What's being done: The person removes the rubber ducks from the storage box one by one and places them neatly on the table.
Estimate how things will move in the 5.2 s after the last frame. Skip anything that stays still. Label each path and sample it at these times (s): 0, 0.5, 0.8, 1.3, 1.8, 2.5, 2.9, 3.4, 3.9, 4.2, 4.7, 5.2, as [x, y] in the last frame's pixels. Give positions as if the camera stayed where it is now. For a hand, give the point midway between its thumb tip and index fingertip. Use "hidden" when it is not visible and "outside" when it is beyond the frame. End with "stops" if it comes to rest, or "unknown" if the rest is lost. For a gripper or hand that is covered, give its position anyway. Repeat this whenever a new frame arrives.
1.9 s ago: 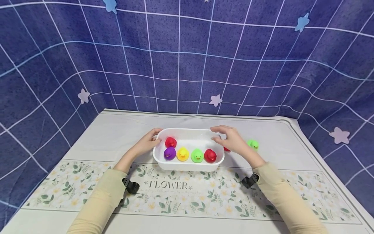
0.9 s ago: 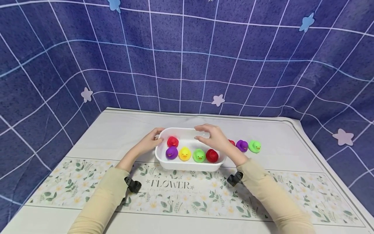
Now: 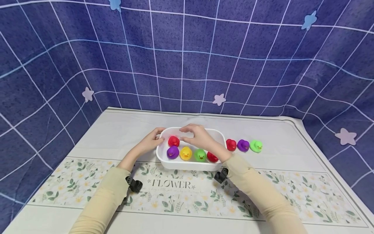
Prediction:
red rubber duck: [174, 141] [174, 141] [174, 141] [174, 141] [176, 142] [180, 142] [179, 143] [178, 141] [180, 138] [182, 138] [190, 138] [197, 140]
right hand: [176, 134] [171, 135] [170, 136] [169, 140] [171, 140] [175, 140] [174, 144] [173, 139] [175, 136] [177, 135] [186, 135] [193, 138]

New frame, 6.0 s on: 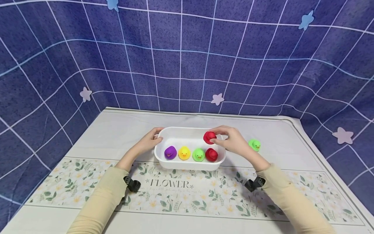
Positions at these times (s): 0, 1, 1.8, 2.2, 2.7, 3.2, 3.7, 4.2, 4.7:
red rubber duck: [210, 138] [227, 138] [236, 140] [241, 141] [246, 141] [255, 141] [261, 141] [267, 142] [268, 144]
right hand: [206, 136] [225, 135] [235, 138] [240, 138] [245, 138] [254, 138] [260, 138] [266, 139] [268, 142]

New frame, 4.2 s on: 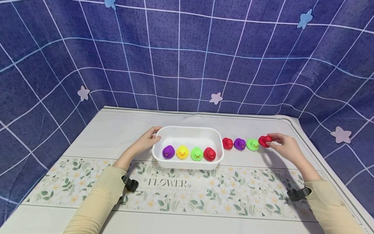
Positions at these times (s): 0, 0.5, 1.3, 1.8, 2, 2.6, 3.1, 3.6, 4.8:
right hand: [264, 139] [266, 141] [265, 144] [264, 144] [264, 144] [259, 139] [248, 138] [237, 139] [210, 145]

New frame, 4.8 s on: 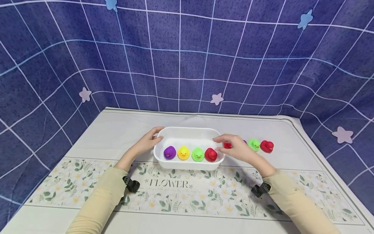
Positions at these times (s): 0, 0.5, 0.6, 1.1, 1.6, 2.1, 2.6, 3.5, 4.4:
red rubber duck: [211, 155] [211, 155] [211, 155] [211, 155] [210, 155] [210, 153] [208, 148] [215, 143] [227, 145]
right hand: [211, 145] [206, 147] [205, 148] [204, 152] [207, 156] [203, 153] [204, 148] [212, 144] [224, 146]

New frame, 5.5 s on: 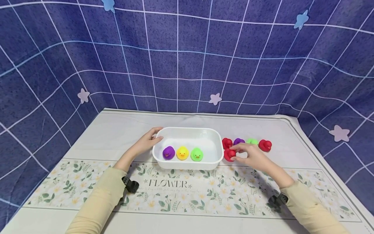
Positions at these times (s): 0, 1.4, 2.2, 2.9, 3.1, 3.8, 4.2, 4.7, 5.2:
right hand: [227, 155] [227, 157] [222, 147] [204, 147] [201, 147] [190, 151] stops

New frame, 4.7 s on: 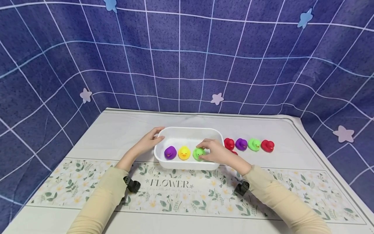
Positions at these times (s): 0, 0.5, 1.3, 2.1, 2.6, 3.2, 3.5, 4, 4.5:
green rubber duck: [199, 154] [198, 155] [200, 151] [209, 147] [216, 145] [223, 145] [227, 145] [234, 148] [239, 150]
right hand: [193, 153] [193, 153] [195, 149] [205, 147] [212, 144] [220, 145] [224, 145] [231, 148] [237, 150]

